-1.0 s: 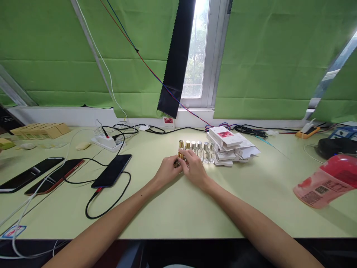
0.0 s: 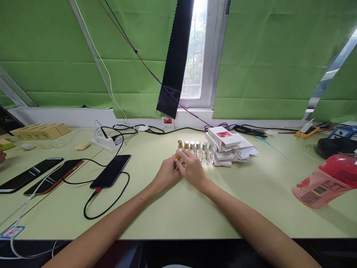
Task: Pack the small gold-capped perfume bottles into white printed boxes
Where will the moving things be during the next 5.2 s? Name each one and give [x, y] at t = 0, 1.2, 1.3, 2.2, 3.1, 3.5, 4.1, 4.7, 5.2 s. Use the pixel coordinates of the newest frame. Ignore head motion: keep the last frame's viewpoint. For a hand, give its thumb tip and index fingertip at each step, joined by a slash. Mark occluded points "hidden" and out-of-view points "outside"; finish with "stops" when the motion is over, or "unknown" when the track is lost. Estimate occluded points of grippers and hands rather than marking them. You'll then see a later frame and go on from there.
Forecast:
gold-capped glass perfume bottle: [177, 161] [177, 161] [176, 161] [171, 157] [173, 151] stops
left hand: [180, 167]/[180, 167] [181, 166]/[181, 164] [181, 166]/[181, 164] [176, 163]/[174, 155] [174, 160]/[172, 150] [173, 160]/[174, 148] [175, 163]/[173, 147] [176, 161]/[179, 157] [179, 163]/[183, 161]
right hand: [177, 159]/[174, 153] [177, 159]/[173, 152] [177, 159]/[173, 153] [176, 164]/[172, 150] [179, 164]/[173, 156] [179, 166]/[172, 159] [177, 166]/[172, 165] [180, 166]/[173, 166] [182, 164]/[176, 163]

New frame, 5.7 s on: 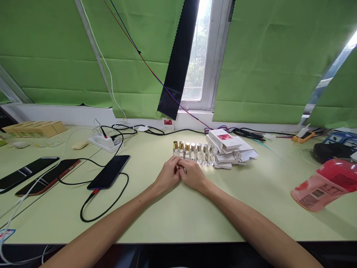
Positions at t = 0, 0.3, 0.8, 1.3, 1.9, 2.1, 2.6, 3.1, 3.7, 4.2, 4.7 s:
left hand: [178, 171]/[184, 168] [178, 175]/[184, 171] [180, 175]/[187, 168] [179, 174]/[186, 168] [179, 174]/[186, 167] [180, 173]/[186, 167] [180, 171]/[186, 165] [185, 173]/[188, 174] [187, 176]/[190, 178] stops
right hand: [183, 169]/[178, 172] [181, 171]/[178, 174] [180, 171]/[178, 175] [179, 170]/[177, 175] [178, 169]/[177, 173] [178, 169]/[178, 173] [180, 166]/[180, 172] [196, 152]/[190, 151] [221, 135]/[226, 131] [218, 138]/[224, 133] [217, 136]/[224, 131]

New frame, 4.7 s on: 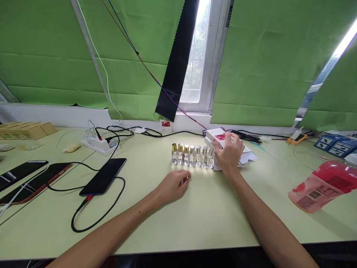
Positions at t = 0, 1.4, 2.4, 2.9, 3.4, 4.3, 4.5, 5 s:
white box with red print: [220, 137] [182, 161] [181, 161] [179, 159] [176, 158] [170, 159] stops
left hand: [186, 181]/[190, 183] [175, 167]/[183, 155] [177, 166]/[181, 155] [179, 166]/[175, 150] [176, 164]/[177, 152] [170, 156]/[165, 149] stops
right hand: [216, 139]/[223, 133] [178, 168]/[179, 154] [183, 167]/[188, 149] [181, 165]/[183, 150] [181, 164]/[180, 153] [182, 166]/[176, 151] [182, 164]/[178, 149] [186, 160]/[182, 146]

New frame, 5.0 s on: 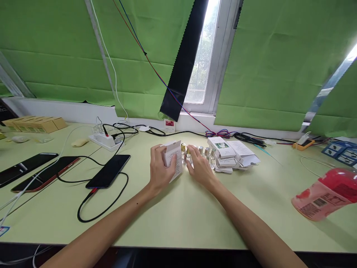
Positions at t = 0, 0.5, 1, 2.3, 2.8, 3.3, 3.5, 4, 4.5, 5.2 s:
gold-capped glass perfume bottle: [184, 153] [183, 151] [183, 153] [185, 157] [185, 158] [184, 159] [183, 159] [182, 159] [183, 160] [184, 161]
right hand: [188, 160]/[185, 145] [184, 164]/[180, 147] [183, 164]/[180, 145] [186, 159]/[179, 149] [184, 160]/[179, 153] [183, 163]/[179, 153] [182, 164]/[179, 152] stops

